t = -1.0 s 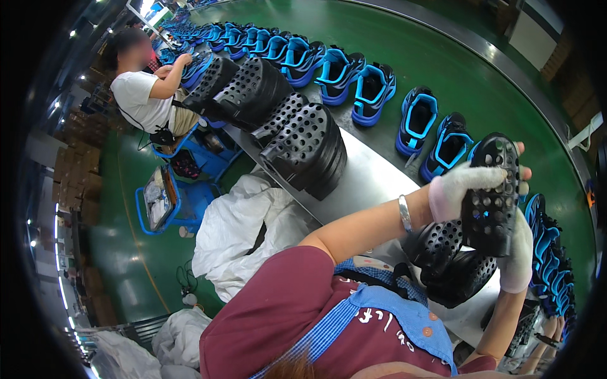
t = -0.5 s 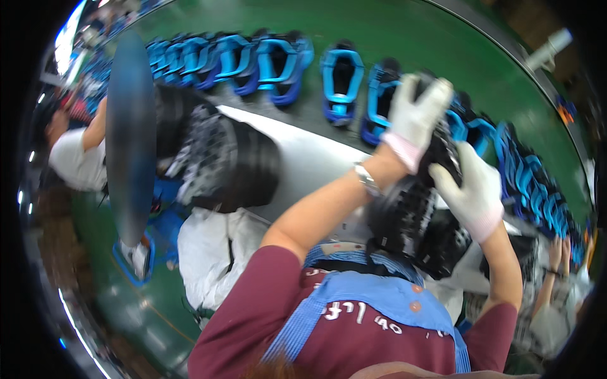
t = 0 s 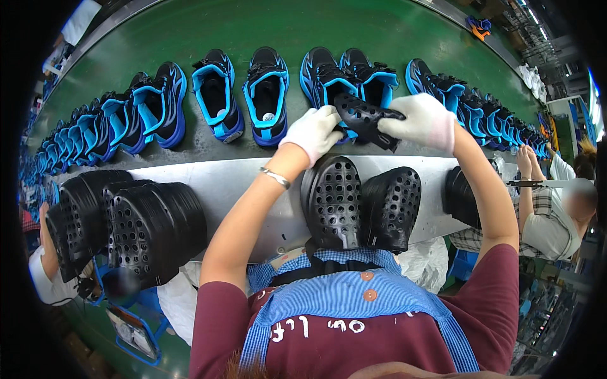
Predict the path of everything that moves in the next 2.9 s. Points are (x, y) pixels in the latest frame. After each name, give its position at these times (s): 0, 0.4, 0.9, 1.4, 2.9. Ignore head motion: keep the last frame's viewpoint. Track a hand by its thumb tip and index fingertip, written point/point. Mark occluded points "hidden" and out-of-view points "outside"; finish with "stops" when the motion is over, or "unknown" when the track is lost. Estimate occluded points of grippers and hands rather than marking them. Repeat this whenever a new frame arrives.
black and blue sneaker: (327, 90) (321, 85) (350, 94) (344, 99) (343, 91)
left hand: (341, 134)/(335, 121) (350, 129)/(342, 122) (378, 147)/(369, 139) (372, 146)/(365, 141) (359, 141)/(355, 117)
right hand: (384, 124)/(399, 123) (344, 98)/(361, 96) (371, 97)/(362, 92) (369, 93)/(365, 91) (424, 240)/(438, 207)

